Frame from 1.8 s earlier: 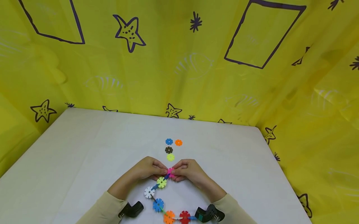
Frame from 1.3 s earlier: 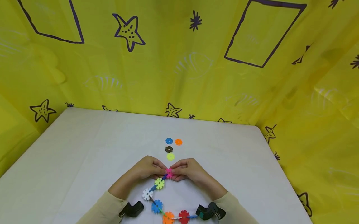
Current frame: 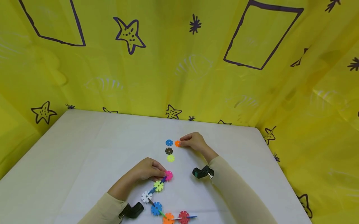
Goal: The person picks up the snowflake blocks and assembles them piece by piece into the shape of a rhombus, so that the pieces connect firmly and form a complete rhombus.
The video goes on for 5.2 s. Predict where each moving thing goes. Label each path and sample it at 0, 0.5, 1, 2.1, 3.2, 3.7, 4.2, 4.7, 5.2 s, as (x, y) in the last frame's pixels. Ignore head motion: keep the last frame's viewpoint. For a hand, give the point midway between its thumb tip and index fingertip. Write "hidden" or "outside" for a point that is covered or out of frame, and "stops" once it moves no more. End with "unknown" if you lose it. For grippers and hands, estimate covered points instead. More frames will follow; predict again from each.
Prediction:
orange snowflake block: (178, 144) (178, 143) (179, 143) (180, 166) (177, 175) (176, 176) (175, 176) stops
right hand: (182, 142) (181, 144) (182, 143) (183, 166) (180, 176) (179, 178) (178, 178) stops

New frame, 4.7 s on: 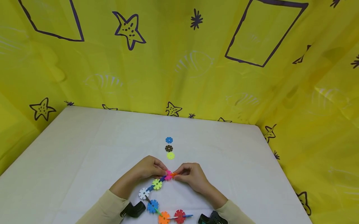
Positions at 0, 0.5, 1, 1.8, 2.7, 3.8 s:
multicolored snowflake block chain: (157, 184) (156, 185) (155, 185) (150, 189) stops
orange snowflake block: (174, 175) (173, 175) (170, 173) (166, 174) stops
neon yellow snowflake block: (171, 156) (171, 156) (171, 156) (170, 156) (171, 155) (174, 170)
left hand: (169, 174) (169, 175) (166, 173) (161, 176) stops
right hand: (176, 176) (176, 176) (178, 169) (173, 155) (173, 157) (177, 168)

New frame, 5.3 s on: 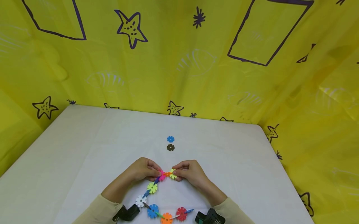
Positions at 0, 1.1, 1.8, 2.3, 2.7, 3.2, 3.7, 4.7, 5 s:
multicolored snowflake block chain: (152, 187) (152, 189) (154, 197) (155, 196) (159, 194) (157, 202) (156, 203) stops
orange snowflake block: (167, 174) (166, 173) (164, 177) (165, 176) (167, 174) (163, 179) (161, 179) stops
neon yellow snowflake block: (173, 174) (172, 172) (170, 173) (171, 172) (171, 170) (167, 175) (165, 175) stops
right hand: (175, 172) (174, 170) (172, 170) (173, 169) (175, 168) (171, 173) (177, 154) (173, 148) (173, 149)

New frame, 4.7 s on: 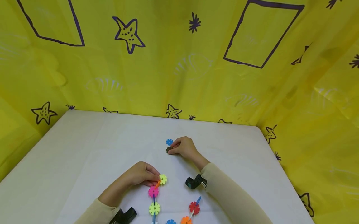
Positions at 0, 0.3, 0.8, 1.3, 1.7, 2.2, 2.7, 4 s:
brown snowflake block: (169, 149) (169, 151) (170, 157) (171, 172) (170, 175) (169, 177) (168, 178) (167, 179)
right hand: (172, 151) (172, 152) (174, 156) (174, 171) (173, 174) (172, 176) (172, 177) (170, 179)

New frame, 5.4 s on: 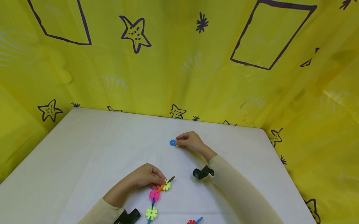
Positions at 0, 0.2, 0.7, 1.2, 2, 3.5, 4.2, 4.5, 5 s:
blue snowflake block: (173, 142) (173, 143) (172, 142) (174, 142) (177, 151) (177, 172) (176, 174) stops
right hand: (178, 142) (177, 142) (176, 143) (177, 142) (179, 149) (179, 171) stops

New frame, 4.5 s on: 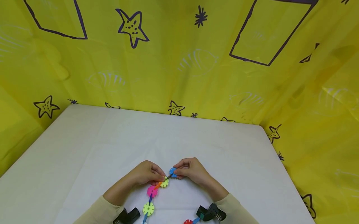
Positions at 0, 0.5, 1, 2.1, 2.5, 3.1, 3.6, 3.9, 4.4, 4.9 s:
multicolored snowflake block chain: (148, 209) (148, 209) (148, 208) (148, 208) (154, 207) (158, 201) (158, 201) (158, 201) (158, 201) (158, 204)
orange snowflake block: (158, 185) (158, 185) (158, 185) (158, 184) (158, 182) (156, 178) (156, 178) stops
neon yellow snowflake block: (164, 182) (164, 182) (164, 182) (164, 181) (164, 178) (160, 173) (158, 173) (158, 172) (158, 173) (160, 175)
brown snowflake block: (169, 177) (169, 176) (169, 175) (168, 175) (167, 172) (162, 166) (161, 166) (160, 167) (161, 167) (164, 170)
blue snowflake block: (173, 172) (173, 172) (173, 171) (173, 170) (171, 167) (164, 161) (163, 161) (163, 161) (164, 162) (167, 164)
left hand: (168, 179) (167, 180) (167, 179) (167, 179) (167, 176) (162, 171) (159, 166) (161, 160) (166, 160) (169, 162)
right hand: (176, 171) (178, 170) (194, 189) (200, 216) (196, 192) (188, 172) (191, 177) (189, 178) (185, 175) (181, 176)

